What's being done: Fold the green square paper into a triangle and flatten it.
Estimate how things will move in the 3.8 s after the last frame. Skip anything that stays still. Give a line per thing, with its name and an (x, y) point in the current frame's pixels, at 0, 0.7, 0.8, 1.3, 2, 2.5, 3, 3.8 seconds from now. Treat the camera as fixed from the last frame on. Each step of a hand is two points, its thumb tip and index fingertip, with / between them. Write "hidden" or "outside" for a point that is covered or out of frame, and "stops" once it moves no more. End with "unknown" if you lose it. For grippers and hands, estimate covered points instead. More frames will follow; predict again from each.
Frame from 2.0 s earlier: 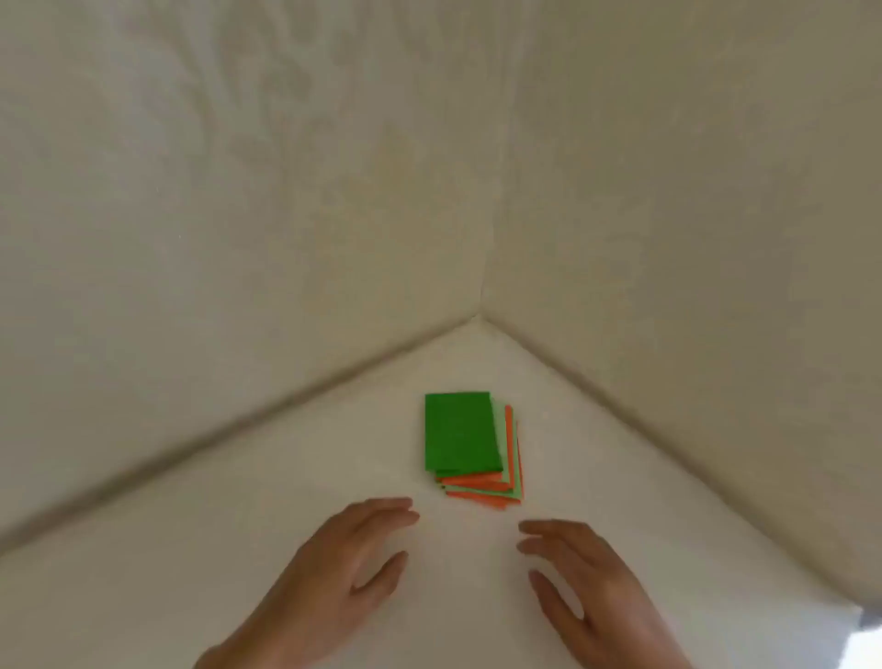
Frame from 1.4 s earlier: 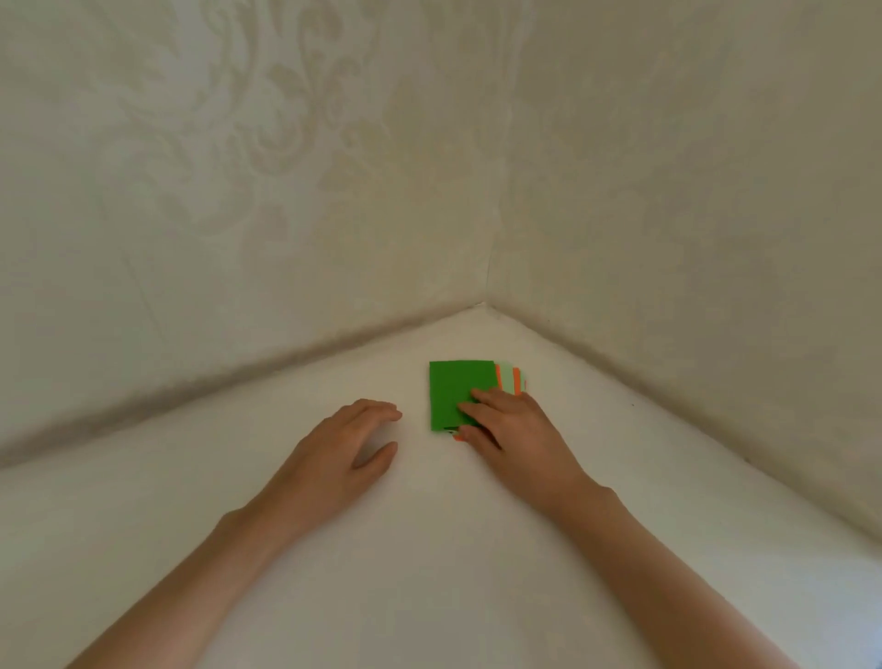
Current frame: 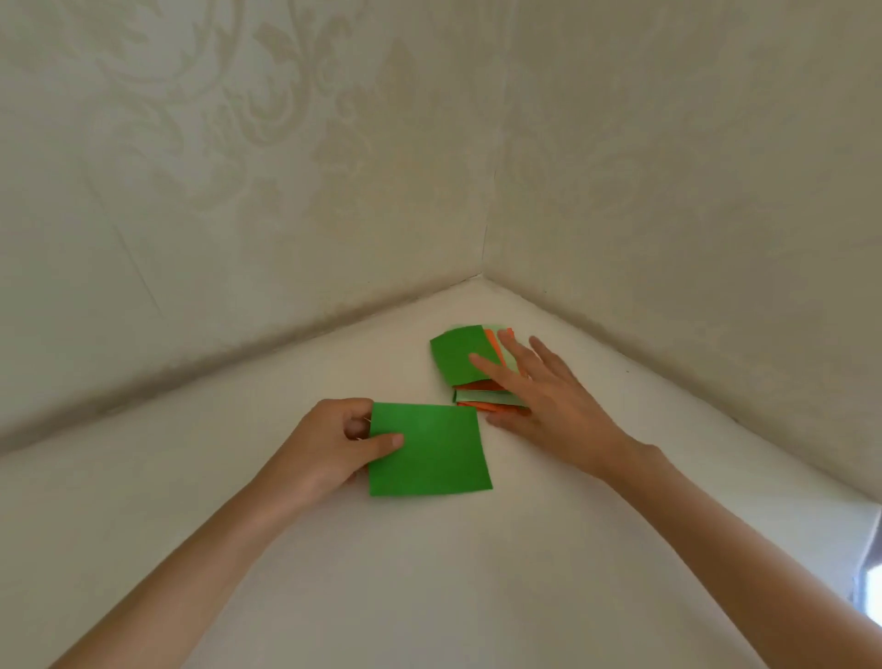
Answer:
green paper sheet: (427, 450) (426, 409) (435, 392) (424, 428) (418, 426) (418, 434) (419, 415) (420, 420)
green paper sheet: (464, 355) (458, 310) stops
stack of orange and pale green papers: (493, 378) (479, 330) stops
left hand: (399, 435)/(404, 430) (397, 404)/(398, 402) (399, 391)/(401, 385) (414, 453)/(424, 445) (415, 417)/(424, 386) (443, 430)/(410, 410) (442, 415)/(430, 399) (435, 402)/(437, 387)
right hand: (485, 410)/(474, 347) (455, 375)/(448, 367) (478, 372)/(469, 370) (454, 457)/(446, 446) (444, 410)/(463, 428) (437, 426)/(458, 423) (457, 402)/(451, 406) (456, 398)/(459, 404)

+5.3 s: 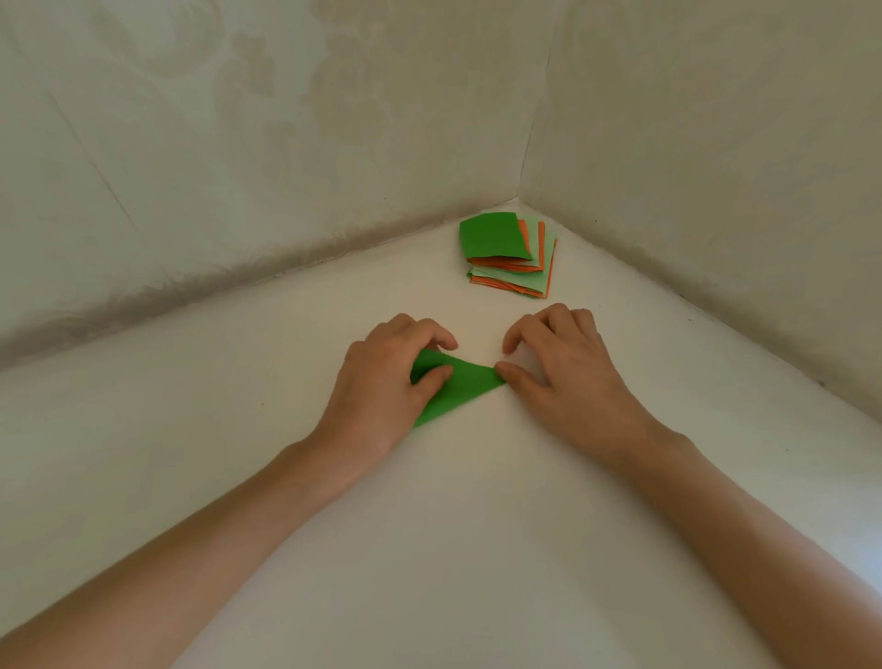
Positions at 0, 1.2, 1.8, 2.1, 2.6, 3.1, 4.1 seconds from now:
green paper sheet: (448, 382) (434, 396) (435, 394) (425, 380) (462, 322) (451, 418) (435, 443)
left hand: (448, 365)/(457, 349) (418, 469)/(417, 444) (448, 397)/(422, 361) (426, 361)/(405, 316) (429, 330)/(374, 280) (443, 385)/(453, 387) (442, 362)/(450, 376)
right hand: (503, 359)/(505, 345) (542, 368)/(490, 371) (487, 380)/(483, 340) (474, 387)/(486, 391) (492, 341)/(498, 339) (467, 350)/(459, 358) (468, 374)/(455, 371)

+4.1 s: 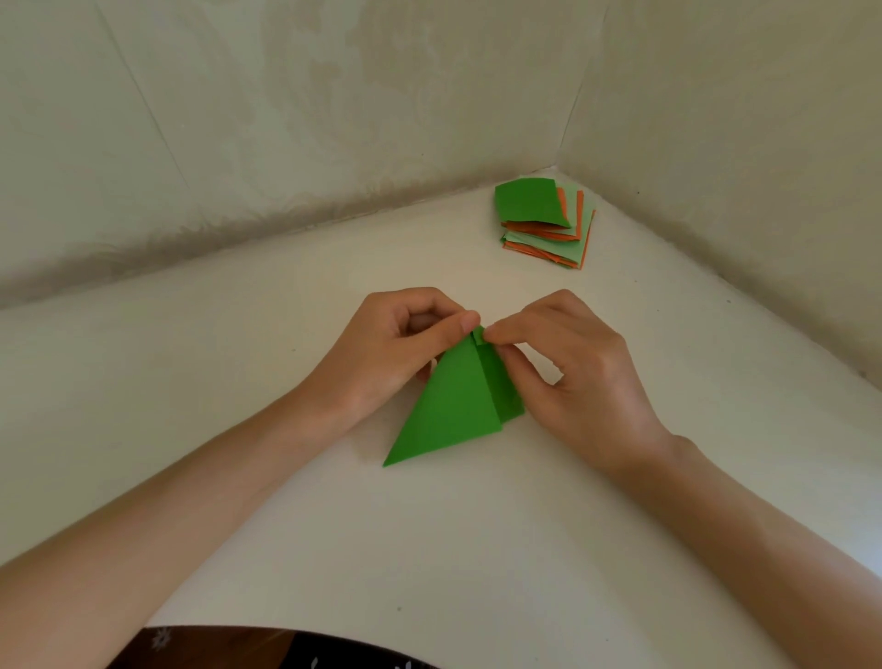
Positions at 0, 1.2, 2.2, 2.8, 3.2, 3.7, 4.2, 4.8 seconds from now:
green paper sheet: (464, 400) (475, 401) (468, 347) (503, 333) (513, 348) (522, 374) (501, 343) (487, 348)
left hand: (479, 319)/(484, 335) (487, 330)/(490, 334) (442, 289)/(449, 291) (445, 312)/(455, 302) (438, 314)/(468, 313) (471, 340)/(475, 327) (451, 301)/(454, 299) (472, 321)/(468, 274)
right hand: (503, 334)/(488, 331) (492, 328)/(484, 344) (485, 336)/(497, 293) (516, 325)/(512, 305) (532, 332)/(518, 326) (482, 335)/(484, 345) (520, 311)/(513, 315) (502, 318)/(495, 305)

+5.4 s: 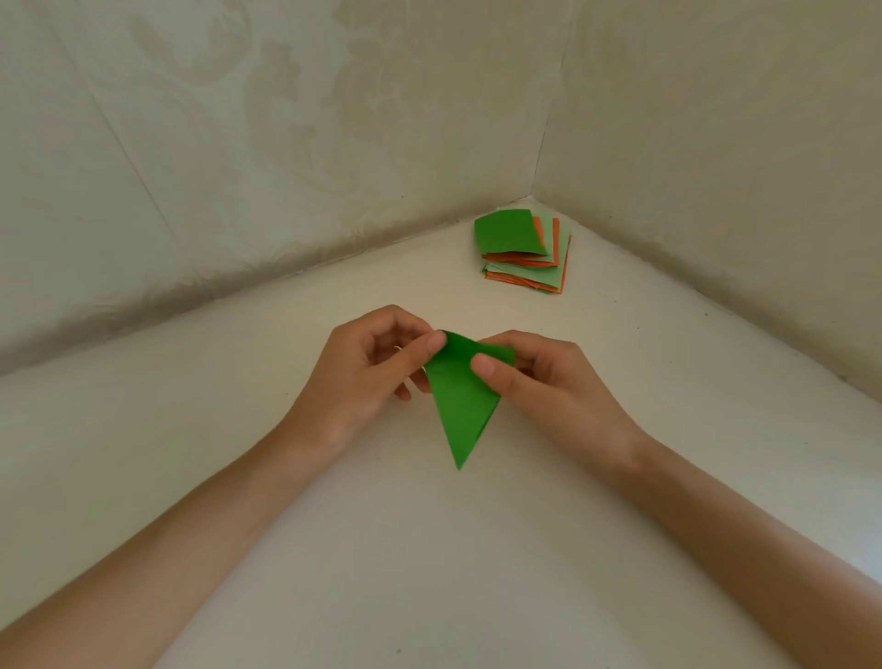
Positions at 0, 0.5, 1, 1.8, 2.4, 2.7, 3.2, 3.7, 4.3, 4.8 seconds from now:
green paper sheet: (466, 388) (499, 379) (485, 389) (480, 385) (482, 385) (489, 384) (459, 346) (466, 347) stops
left hand: (443, 339)/(441, 341) (453, 361)/(464, 340) (442, 353)/(440, 324) (430, 358)/(444, 343) (439, 329)/(455, 338) (435, 335)/(446, 358) (416, 398)/(428, 383) stops
right hand: (471, 359)/(457, 366) (502, 340)/(480, 347) (501, 337)/(480, 339) (523, 342)/(480, 356) (477, 347)/(482, 358) (476, 352)/(478, 358) (443, 336)/(436, 315) (543, 364)/(487, 357) (486, 369)/(457, 343) (514, 335)/(520, 346)

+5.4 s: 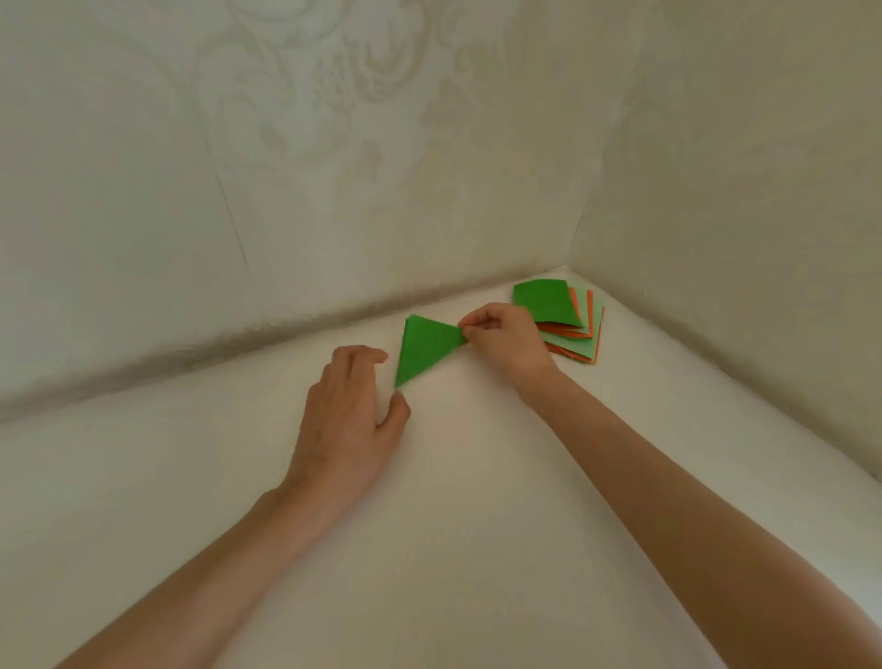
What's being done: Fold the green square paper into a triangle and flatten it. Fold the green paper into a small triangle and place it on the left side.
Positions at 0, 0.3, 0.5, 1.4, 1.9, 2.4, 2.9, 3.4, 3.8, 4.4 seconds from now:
green paper sheet: (425, 345) (413, 316) (417, 325) stops
green paper sheet: (547, 302) (547, 302) (547, 302) (532, 397) (507, 427) (522, 429) (512, 434) (522, 431) stops
left hand: (391, 394)/(384, 366) (397, 398)/(399, 393) (420, 424)/(431, 410) (528, 404)/(522, 379) (488, 451)/(504, 391) (506, 444)/(483, 452) (492, 461)/(468, 453) (482, 470)/(480, 472) (476, 486)/(482, 471) (467, 462)/(464, 450)
right hand: (467, 331)/(459, 326) (454, 302)/(452, 300) (460, 296)/(464, 286) (572, 373)/(564, 380) (549, 437)/(532, 442) (523, 436)/(548, 464) (501, 427)/(539, 441) (552, 416)/(541, 406) (619, 472)/(567, 450) (554, 478)/(520, 445)

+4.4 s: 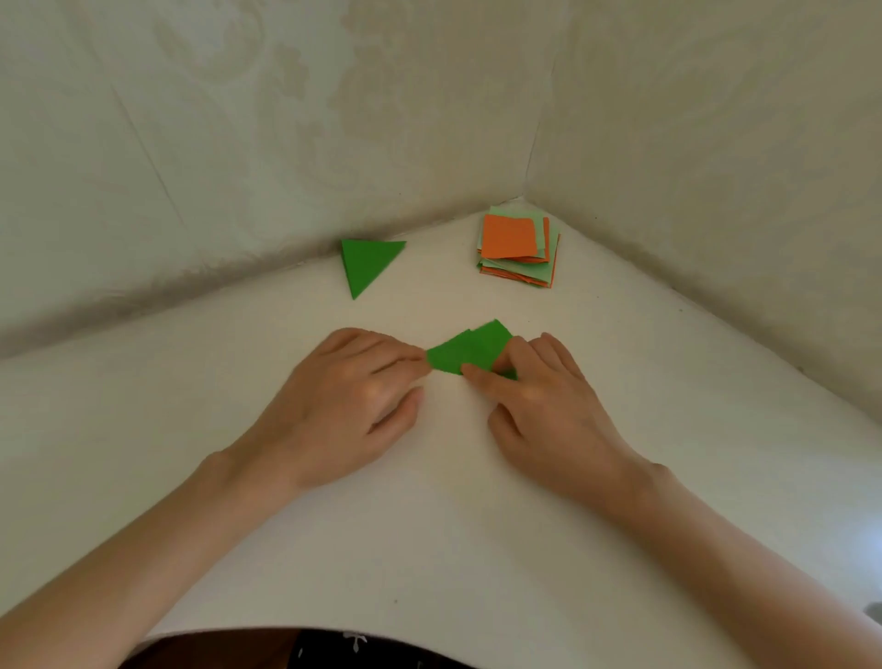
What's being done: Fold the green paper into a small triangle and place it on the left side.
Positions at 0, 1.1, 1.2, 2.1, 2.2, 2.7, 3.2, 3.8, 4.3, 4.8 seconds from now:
green paper sheet: (477, 352) (472, 352) (472, 355) (476, 358) (477, 358) (478, 360) (479, 360) (477, 374) (478, 371) (472, 362)
left hand: (417, 382)/(417, 374) (471, 373)/(466, 379) (473, 383)/(467, 383) (432, 403)/(472, 396) (434, 406)/(473, 397) (439, 408)/(468, 400) (440, 414)/(469, 408) (473, 415)/(463, 393) (469, 400)/(464, 396) (465, 397)/(446, 399)
right hand: (504, 393)/(474, 369) (500, 395)/(478, 360) (506, 380)/(485, 375) (481, 379)/(501, 376) (482, 372)/(500, 369) (500, 366)/(500, 344) (501, 372)/(497, 348) (489, 394)/(474, 371) (483, 397)/(474, 376) (475, 375)/(469, 380)

